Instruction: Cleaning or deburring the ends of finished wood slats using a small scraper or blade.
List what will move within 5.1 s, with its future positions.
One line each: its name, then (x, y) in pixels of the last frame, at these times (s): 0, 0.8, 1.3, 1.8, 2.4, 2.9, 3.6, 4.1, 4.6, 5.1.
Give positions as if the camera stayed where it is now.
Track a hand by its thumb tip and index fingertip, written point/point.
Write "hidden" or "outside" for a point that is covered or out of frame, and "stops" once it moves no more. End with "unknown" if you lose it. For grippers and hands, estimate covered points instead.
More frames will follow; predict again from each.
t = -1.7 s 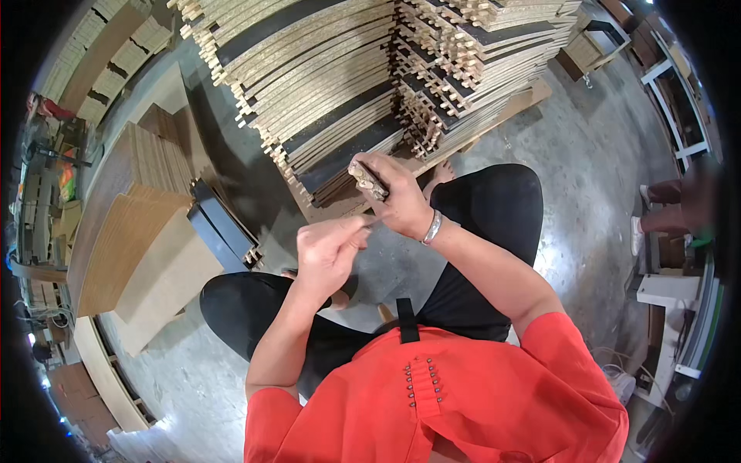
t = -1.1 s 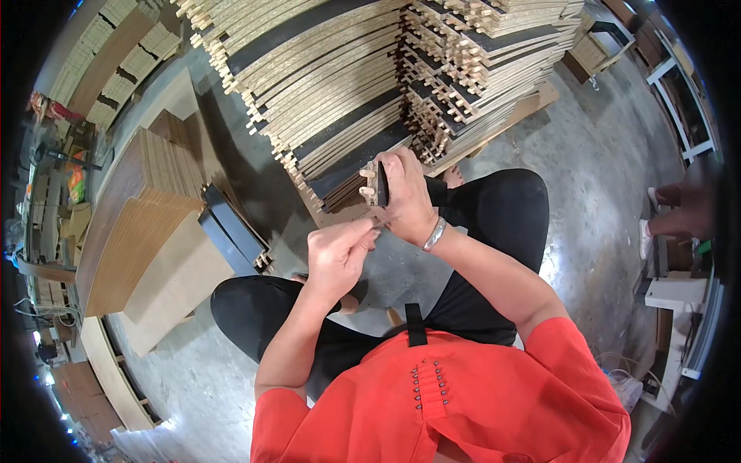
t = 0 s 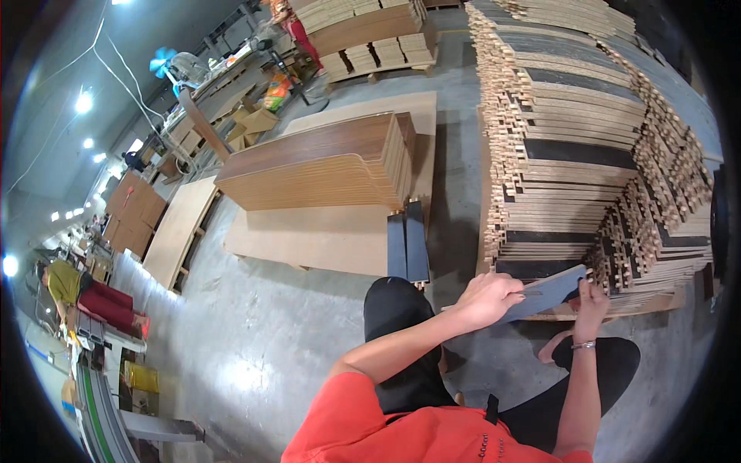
small metal scraper blade: (530, 293) (514, 295) (353, 226) (352, 241) (328, 269) (487, 247) (520, 278) hidden hidden hidden
black wood slat with dowels: (527, 299) (511, 303) (361, 243) (395, 252) stops
black wood slat with dowels: (536, 269) (536, 269) (536, 269) (536, 269) (534, 277) (540, 291) (549, 287) stops
left hand: (517, 297)/(514, 293) (500, 303)/(497, 301) (352, 235)/(344, 240) (353, 246)/(353, 249) (332, 275)/(337, 280) (478, 258)/(485, 255) (508, 279)/(513, 276) (529, 295)/(530, 296) (520, 241)/(520, 241) (535, 291)/(534, 293)
right hand: (583, 279)/(577, 289) (562, 284)/(567, 299) (536, 302)/(538, 304) (526, 275)/(526, 274) (529, 275)/(528, 279) (541, 287)/(524, 284) (554, 288)/(531, 284) (571, 290)/(532, 289) (571, 290)/(530, 292) (580, 287)/(535, 292)

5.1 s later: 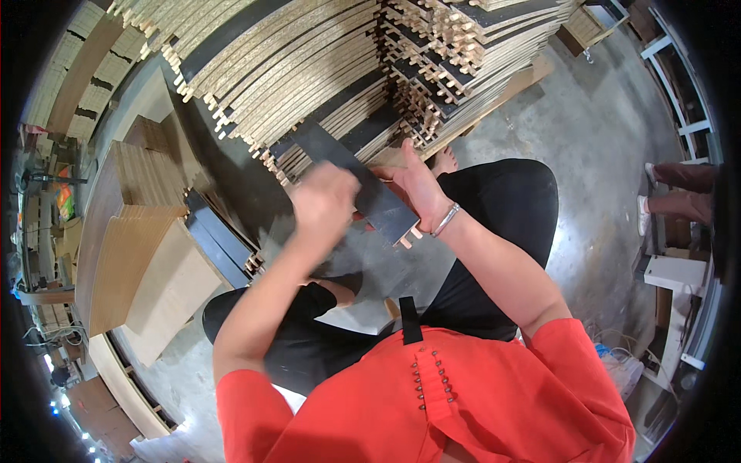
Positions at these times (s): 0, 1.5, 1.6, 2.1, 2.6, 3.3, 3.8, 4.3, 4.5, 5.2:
small metal scraper blade: hidden (278, 155) hidden hidden hidden hidden hidden (212, 175) (238, 193) (294, 203)
black wood slat with dowels: (360, 184) (350, 182) (352, 187) (356, 186) (358, 181) (357, 186) (357, 189) (298, 217) (315, 224) (352, 220)
left hand: (349, 186)/(350, 188) (279, 166)/(283, 167) (324, 188)/(322, 184) (323, 152)/(325, 150) (305, 145)/(307, 145) (359, 191)/(358, 191) (328, 165)/(330, 164) (234, 177)/(232, 170) (272, 202)/(258, 180) (322, 214)/(316, 193)
right hand: (407, 138)/(357, 178) (371, 184)/(360, 204) (372, 182)/(355, 199) (381, 179)/(355, 199) (383, 178)/(356, 197) (396, 159)/(359, 184) (375, 176)/(356, 202) (362, 247)/(352, 236) (356, 249)/(344, 230) (360, 221)/(344, 195)

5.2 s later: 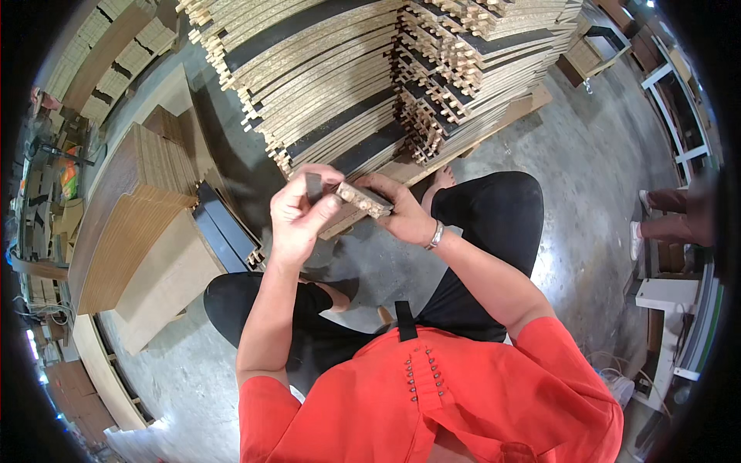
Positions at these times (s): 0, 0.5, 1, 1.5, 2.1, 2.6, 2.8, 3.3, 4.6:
small metal scraper blade: (314, 186) (351, 205) (343, 202) (348, 201) (355, 202) (360, 203) (353, 200) (357, 212) (151, 289)
black wood slat with dowels: (366, 199) (385, 187) (389, 187) (382, 197) (383, 191) (379, 193) (378, 189) (379, 188) (185, 263)
left hand: (338, 198)/(334, 181) (349, 211)/(363, 204) (338, 199)/(343, 207) (344, 204)/(343, 217) (333, 202)/(328, 216) (352, 210)/(345, 219) (345, 205)/(340, 211) (346, 207)/(347, 217) (174, 294)/(173, 291)
right hand: (366, 216)/(354, 191) (379, 195)/(377, 168) (385, 192)/(382, 168) (377, 198)/(374, 176) (389, 194)/(380, 171) (391, 197)/(378, 170) (392, 197)/(378, 169) (391, 195)/(380, 171) (373, 193)/(368, 205)

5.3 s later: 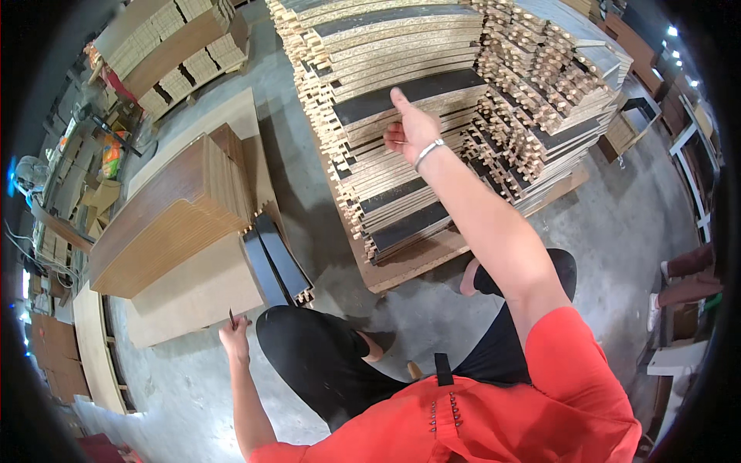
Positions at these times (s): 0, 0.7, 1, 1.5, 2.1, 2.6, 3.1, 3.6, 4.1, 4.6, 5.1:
small metal scraper blade: (232, 318) (232, 321) (229, 328) (232, 321) (236, 317) (359, 243) (426, 261) hidden hidden hidden hidden
black wood slat with dowels: (408, 94) (417, 92) (423, 98) (425, 94) (464, 148) (425, 269) (433, 248) stops
left hand: (243, 318)/(245, 320) (247, 320)/(250, 321) (242, 325)/(246, 326) (247, 315)/(251, 314) (254, 313)/(258, 310) (363, 249)/(367, 241) (412, 269)/(417, 259) (422, 266)/(434, 256) (386, 211)/(391, 206) (417, 243)/(419, 240) (427, 251)/(430, 247)
right hand: (394, 97)/(392, 118) (404, 93)/(397, 115) (411, 99)/(391, 115) (397, 95)/(389, 106) (458, 156)/(449, 150) (427, 273)/(419, 273) (472, 251)/(436, 257) (475, 255)/(437, 264) (472, 255)/(435, 267) (482, 251)/(438, 263) (473, 253)/(439, 262)

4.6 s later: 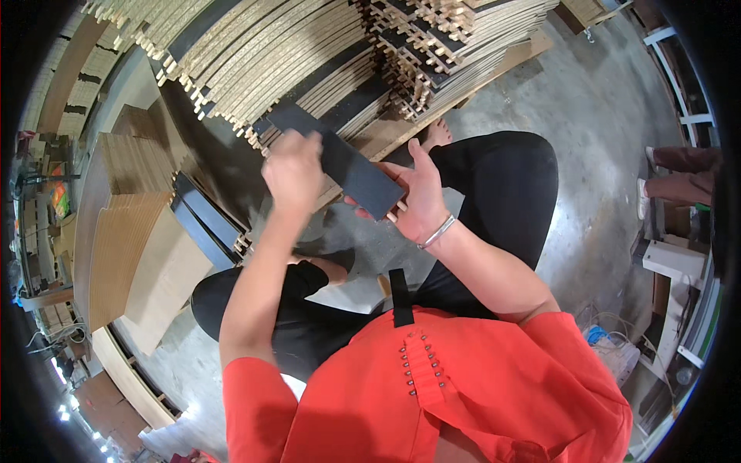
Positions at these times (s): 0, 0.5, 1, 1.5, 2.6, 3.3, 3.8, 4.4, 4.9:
small metal scraper blade: hidden hidden (256, 134) hidden hidden hidden hidden (276, 152) (314, 178)
black wood slat with dowels: (339, 162) (339, 161) (321, 163) (330, 164) (339, 158) (343, 158) (345, 155) (307, 184) (308, 177)
left hand: (322, 155)/(324, 150) (342, 159)/(346, 153) (258, 144)/(258, 137) (339, 199)/(343, 193) (307, 140)/(307, 135) (343, 172)/(347, 167) (332, 149)/(336, 144) (274, 170)/(279, 167) (303, 188)/(302, 180)
right hand: (414, 144)/(359, 171) (403, 148)/(361, 169) (369, 184)/(358, 181) (382, 162)/(353, 184) (417, 137)/(364, 162) (426, 134)/(370, 159) (415, 139)/(372, 157) (354, 227)/(341, 209) (372, 161)/(365, 155)

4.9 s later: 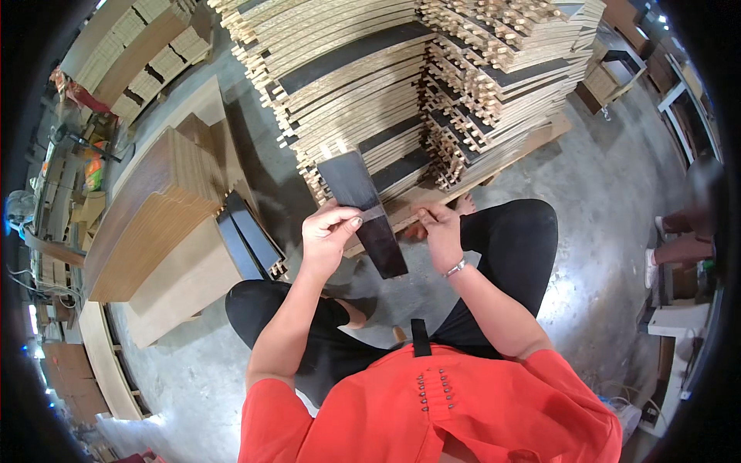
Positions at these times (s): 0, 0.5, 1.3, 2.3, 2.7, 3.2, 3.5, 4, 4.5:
small metal scraper blade: (370, 214) (395, 242) (355, 205) (404, 244) (423, 271) (422, 257) (407, 265) hidden hidden
black wood slat with dowels: (366, 213) (387, 224) (426, 221) (446, 210) (448, 212) (449, 215) (443, 214) (416, 218) (221, 242)
left hand: (359, 220)/(361, 214) (381, 244)/(386, 236) (354, 218)/(366, 213) (395, 251)/(390, 252) (413, 273)/(415, 266) (411, 263)/(411, 256) (401, 265)/(404, 258) (393, 259)/(373, 228) (220, 275)/(212, 280)
right hand: (413, 213)/(408, 208) (386, 260)/(378, 244) (444, 187)/(423, 195) (473, 185)/(446, 185) (476, 186)/(447, 184) (475, 187)/(449, 188) (469, 186)/(446, 187) (426, 196)/(410, 203) (395, 231)/(387, 234)

